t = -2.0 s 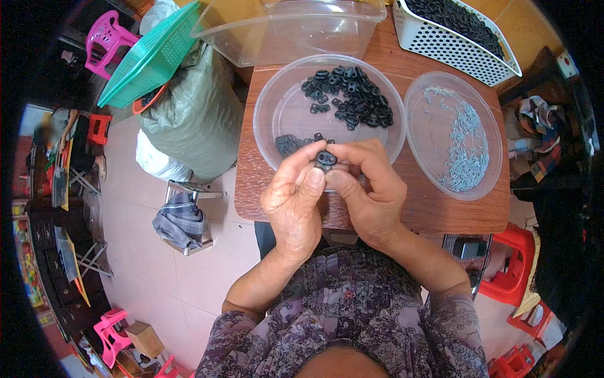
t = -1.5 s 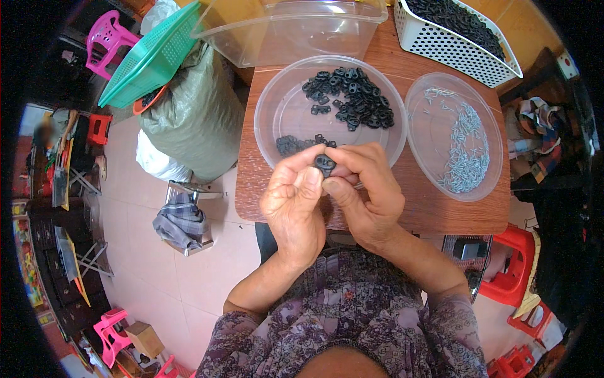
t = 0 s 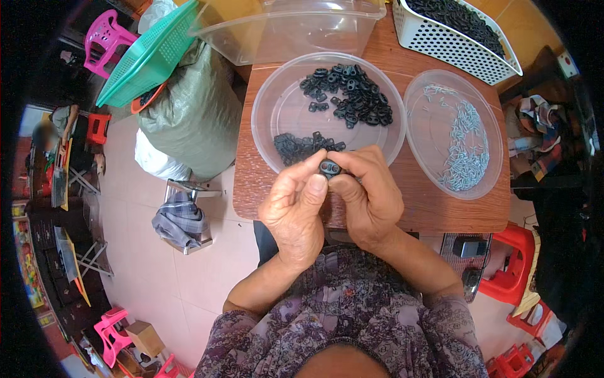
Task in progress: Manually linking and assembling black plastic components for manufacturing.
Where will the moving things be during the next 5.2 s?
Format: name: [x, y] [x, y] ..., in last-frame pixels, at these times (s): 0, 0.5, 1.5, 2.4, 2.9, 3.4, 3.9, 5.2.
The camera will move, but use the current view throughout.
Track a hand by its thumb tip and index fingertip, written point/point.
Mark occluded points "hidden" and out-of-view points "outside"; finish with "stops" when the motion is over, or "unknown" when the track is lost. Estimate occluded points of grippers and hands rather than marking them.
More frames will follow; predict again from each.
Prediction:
black oval plastic buckle: [329, 168] [329, 170] [322, 171] [430, 71] hidden hidden hidden hidden
small black plastic insert: hidden hidden hidden hidden hidden [339, 146] [339, 155] [341, 160]
left hand: [322, 180]/[315, 156] [320, 181]/[316, 162] [310, 177]/[309, 165] [319, 112]/[325, 108] [322, 122]/[326, 112] [337, 140]/[339, 126] [340, 155]/[339, 146] [340, 157]/[337, 154]
right hand: [331, 180]/[338, 157] [330, 180]/[337, 158] [323, 180]/[329, 160] [440, 71]/[435, 70] [465, 8]/[468, 3] [348, 144]/[342, 139] [347, 160]/[354, 155] [418, 130]/[418, 126]

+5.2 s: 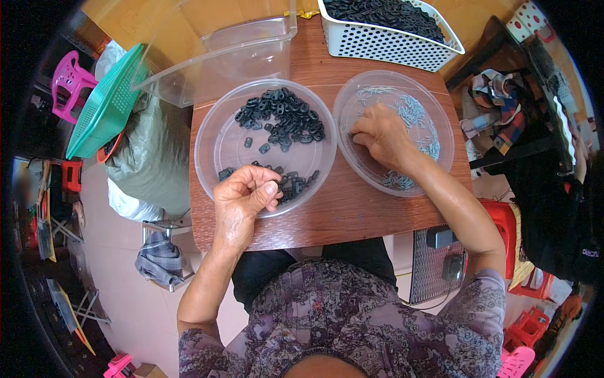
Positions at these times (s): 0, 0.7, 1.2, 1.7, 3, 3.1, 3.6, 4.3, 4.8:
small black plastic insert: [278, 184] [275, 172] [266, 169] [262, 178] [262, 185] [263, 185] [255, 175] [244, 177] [246, 177]
small metal pin: hidden hidden hidden [269, 178] [269, 181] [269, 181] [258, 172] hidden hidden
left hand: [275, 182]/[275, 179] [272, 170]/[271, 170] [269, 172]/[267, 167] [261, 180]/[261, 173] [264, 188]/[262, 179] [265, 189]/[265, 181] [254, 179]/[255, 166] [242, 180]/[244, 168] [245, 180]/[246, 168]
right hand: [358, 137]/[357, 132] [335, 150]/[343, 149] [286, 180]/[284, 178] [281, 181]/[283, 180] [275, 185]/[276, 185] [277, 183]/[278, 184] [272, 161]/[272, 159] [295, 111]/[286, 108] [279, 118]/[279, 113]

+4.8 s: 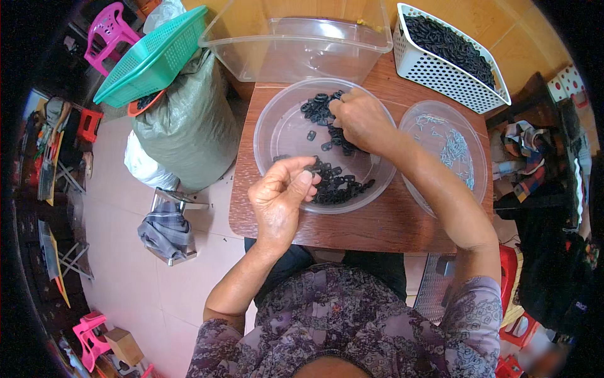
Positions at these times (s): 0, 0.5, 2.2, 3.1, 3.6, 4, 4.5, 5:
small black plastic insert: [310, 169] [310, 168] [305, 167] [296, 167] [301, 164] [300, 161] [298, 167] [303, 173]
black oval plastic ring: hidden [328, 131] [323, 168] [314, 178] [314, 174] [311, 178] [318, 166] [315, 165]
left hand: [309, 172]/[310, 161] [309, 171]/[311, 160] [303, 170]/[304, 161] [295, 169]/[296, 162] [301, 167]/[299, 160] [303, 165]/[300, 158] [297, 170]/[296, 159] [300, 176]/[302, 168]
right hand: [340, 120]/[342, 116] [333, 125]/[342, 122] [329, 173]/[325, 160] [318, 187]/[318, 172] [322, 174]/[316, 177] [319, 178]/[313, 176] [327, 167]/[324, 163] [325, 163]/[319, 156]

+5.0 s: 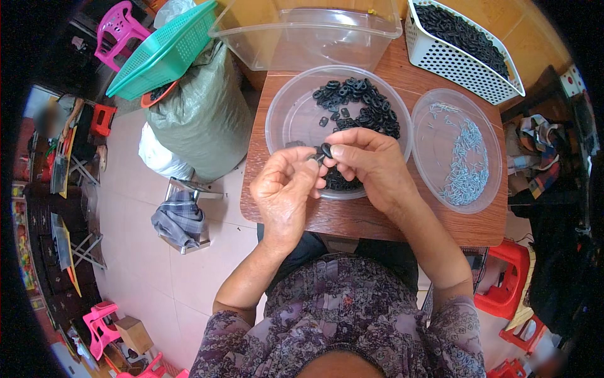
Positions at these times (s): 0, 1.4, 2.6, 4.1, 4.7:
small black plastic insert: [314, 158] [321, 158] [324, 156] [328, 166] [337, 164]
black oval plastic ring: [327, 150] [327, 153] [326, 156] [328, 166] [338, 164]
left hand: [311, 161]/[313, 153] [318, 161]/[318, 154] [325, 161]/[322, 143] [319, 176]/[316, 159] [327, 175]/[324, 160]
right hand: [336, 149]/[331, 141] [339, 155]/[334, 149] [339, 162]/[334, 155] [332, 176]/[335, 157] [340, 172]/[345, 155]

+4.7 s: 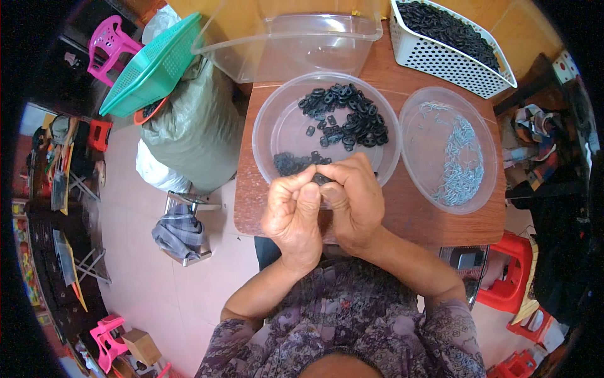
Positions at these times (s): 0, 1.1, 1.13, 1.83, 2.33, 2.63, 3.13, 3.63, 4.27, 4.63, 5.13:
small black plastic insert: hidden hidden hidden hidden [323, 157] [329, 164] [322, 168] [321, 176] [322, 179] [324, 182] [318, 171]
small metal pin: hidden hidden hidden hidden hidden hidden [334, 167] [328, 173] [327, 176] [328, 179] [325, 169]
left hand: [310, 190]/[307, 175] [302, 139]/[301, 130] [303, 140]/[302, 131] [296, 149]/[293, 148] [318, 152]/[323, 150] [324, 162]/[328, 157] [318, 165]/[322, 158] [319, 178]/[324, 167] [320, 181]/[324, 173] [320, 182]/[324, 176] [317, 175]/[321, 166]
right hand: [323, 186]/[327, 170] [452, 109]/[449, 104] [452, 117]/[448, 112] [411, 137]/[411, 136] [373, 161]/[374, 152] [343, 167]/[344, 163] [343, 173]/[343, 162] [338, 175]/[336, 160] [337, 180]/[334, 167] [336, 178]/[330, 166] [332, 171]/[333, 168]

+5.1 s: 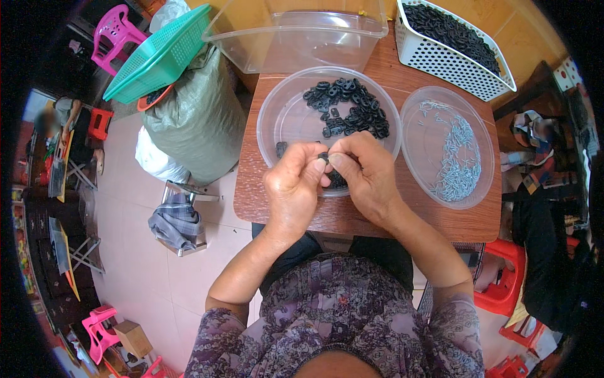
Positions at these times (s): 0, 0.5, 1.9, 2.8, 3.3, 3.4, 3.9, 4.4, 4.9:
small black plastic insert: [323, 157] [323, 156] [293, 149] [295, 151] [297, 147] [293, 145] [298, 148] [297, 146] [311, 156]
small metal pin: [329, 155] hidden [300, 148] [300, 148] [302, 144] [299, 142] [304, 145] [302, 144] hidden
left hand: [321, 161]/[326, 152] [321, 159]/[322, 150] [292, 151]/[292, 141] [293, 153]/[292, 142] [295, 149]/[294, 139] [294, 148]/[292, 137] [298, 151]/[295, 139] [295, 149]/[294, 139] [309, 160]/[308, 147]
right hand: [336, 157]/[338, 154] [335, 156]/[338, 156] [362, 136]/[359, 133] [345, 143]/[340, 138] [328, 150]/[323, 137] [324, 154]/[319, 140] [319, 148]/[315, 147] [323, 151]/[321, 148] [329, 147]/[323, 141]

